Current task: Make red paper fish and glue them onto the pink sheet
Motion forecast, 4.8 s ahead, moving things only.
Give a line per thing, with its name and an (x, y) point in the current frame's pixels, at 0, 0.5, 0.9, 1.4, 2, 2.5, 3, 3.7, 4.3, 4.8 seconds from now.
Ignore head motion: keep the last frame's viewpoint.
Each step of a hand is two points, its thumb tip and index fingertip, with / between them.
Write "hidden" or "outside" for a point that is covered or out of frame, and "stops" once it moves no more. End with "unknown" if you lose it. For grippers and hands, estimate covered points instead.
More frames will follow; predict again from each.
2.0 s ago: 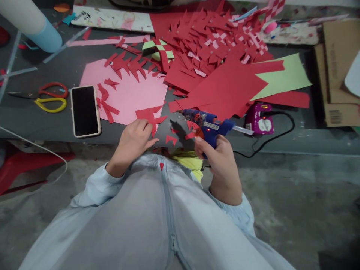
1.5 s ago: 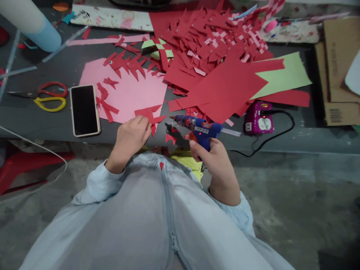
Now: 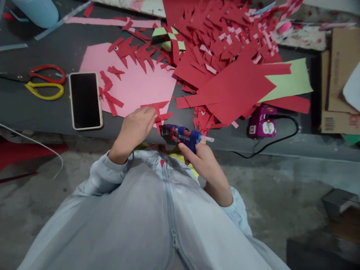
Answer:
blue hot glue gun: (187, 137) (187, 136) (188, 135) (187, 137) (187, 133) (187, 131) (207, 130) (203, 131) (203, 131) (206, 132)
left hand: (155, 116)/(154, 119) (155, 117)/(153, 119) (155, 117)/(153, 119) (155, 118)/(153, 119) (155, 118)/(153, 119) (155, 119)/(153, 119) (153, 128)/(157, 122) (151, 138)/(160, 132) (155, 132)/(162, 126) (141, 125)/(153, 120)
right hand: (178, 143)/(187, 159) (177, 141)/(187, 155) (177, 141)/(188, 156) (178, 144)/(191, 159) (178, 141)/(190, 156) (179, 139)/(188, 152) (196, 138)/(202, 156) (194, 139)/(200, 155) (194, 140)/(200, 154) (196, 141)/(203, 156)

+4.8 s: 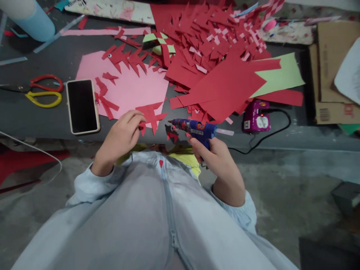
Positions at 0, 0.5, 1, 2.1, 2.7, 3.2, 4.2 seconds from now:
blue hot glue gun: (199, 130) (198, 130) (199, 130) hidden (182, 129) (180, 127) (183, 130)
red paper fish cutout: (150, 113) (150, 113) (150, 113) (158, 106) stops
small red paper fin: (143, 128) (143, 129) hidden (157, 121) stops
left hand: (137, 126)/(148, 121) (144, 134)/(145, 127) (144, 126)/(142, 128) (156, 113)/(151, 118) stops

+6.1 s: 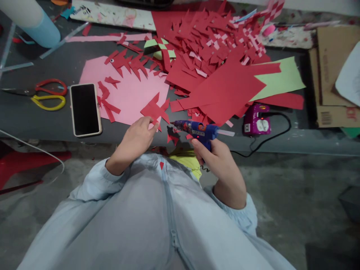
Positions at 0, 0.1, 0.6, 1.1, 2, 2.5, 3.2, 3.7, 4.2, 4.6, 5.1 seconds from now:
blue hot glue gun: (200, 131) (199, 131) (197, 131) (200, 133) (232, 141) (217, 135) (219, 133) (218, 137) stops
red paper fish cutout: (155, 110) (155, 110) (154, 110) (155, 109) (158, 106) (159, 107) (157, 109) (153, 110) (145, 118) (138, 119) (138, 127)
left hand: (152, 133)/(157, 125) (152, 135)/(158, 128) (151, 131)/(155, 124) (151, 134)/(158, 125) (160, 125)/(157, 123) (160, 127)/(157, 125) (152, 117)/(146, 98) (149, 111)/(146, 109) (143, 121)/(136, 118) (136, 124)/(129, 121) (136, 132)/(130, 127)
right hand: (191, 140)/(199, 154) (191, 139)/(199, 154) (188, 139)/(196, 152) (191, 142)/(194, 147) (233, 151)/(239, 145) (221, 146)/(230, 139) (221, 140)/(230, 137) (180, 124)/(181, 123) (151, 126)/(157, 131) (149, 125)/(154, 129) (149, 130)/(153, 133)

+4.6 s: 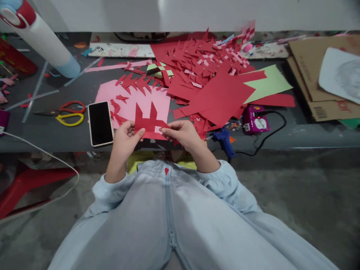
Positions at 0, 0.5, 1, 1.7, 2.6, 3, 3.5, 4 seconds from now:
red paper fish cutout: (149, 125) (148, 133) (155, 133) (151, 130) (154, 131) (157, 130) (159, 136) (159, 138)
left hand: (147, 130)/(141, 128) (148, 136)/(142, 134) (153, 136)/(147, 133) (149, 135)/(143, 132) (155, 134)/(147, 132) (158, 133)/(150, 131) (156, 129)/(151, 134) (159, 133)/(154, 137)
right hand: (160, 129)/(163, 133) (159, 134)/(162, 137) (157, 130)/(162, 133) (166, 127)/(166, 128) (171, 128)/(174, 129) (168, 125)/(169, 128) (165, 131)/(171, 135) (165, 132)/(171, 136)

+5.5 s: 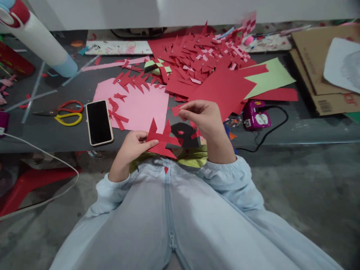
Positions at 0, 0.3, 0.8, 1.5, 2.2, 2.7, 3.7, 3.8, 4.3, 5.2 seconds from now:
red paper fish cutout: (161, 140) (157, 132) (144, 119) (151, 121) (148, 124) (149, 131) (136, 127) (135, 121) (151, 119) (155, 119)
left hand: (161, 143)/(156, 144) (155, 132)/(154, 134) (142, 123)/(142, 124) (152, 124)/(145, 125) (150, 129)/(143, 129) (141, 135)/(146, 134) (138, 130)/(131, 120) (139, 128)/(124, 115) (148, 124)/(144, 113) (195, 125)/(191, 123)
right hand: (176, 113)/(179, 112) (173, 115)/(174, 117) (171, 117)/(173, 124) (153, 131)/(160, 132) (174, 113)/(177, 116) (175, 116)/(175, 119) (179, 118)/(181, 119) (181, 117)/(181, 119) (176, 129)/(176, 132) (237, 112)/(232, 114)

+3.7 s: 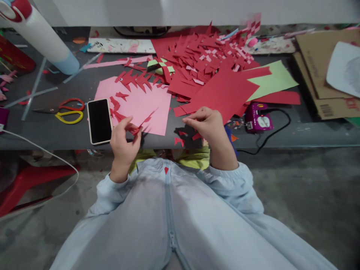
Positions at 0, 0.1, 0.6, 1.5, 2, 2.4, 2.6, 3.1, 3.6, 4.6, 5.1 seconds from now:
red paper fish cutout: (138, 127) (137, 120) (153, 118) (157, 118) stops
large red paper sheet: (226, 93) (226, 93) (226, 93) (226, 93) (227, 81) (229, 78) (229, 80) (230, 74) (230, 73) (215, 85) hidden
left hand: (140, 130)/(134, 119) (140, 128)/(127, 114) (150, 124)/(146, 112) (198, 126)/(193, 124) (214, 116)/(213, 117) (213, 107)/(210, 108) (213, 104)/(208, 105) (221, 98)/(223, 90) (220, 96)/(221, 91) (211, 117)/(208, 118) (206, 119)/(205, 120)
right hand: (182, 119)/(183, 120) (184, 118)/(184, 120) (178, 129)/(178, 133) (240, 114)/(235, 116) (245, 101)/(229, 96) (249, 89)/(233, 83) (251, 90)/(237, 89) (250, 100)/(238, 104) (235, 101)/(230, 105) (223, 107)/(222, 103) unknown

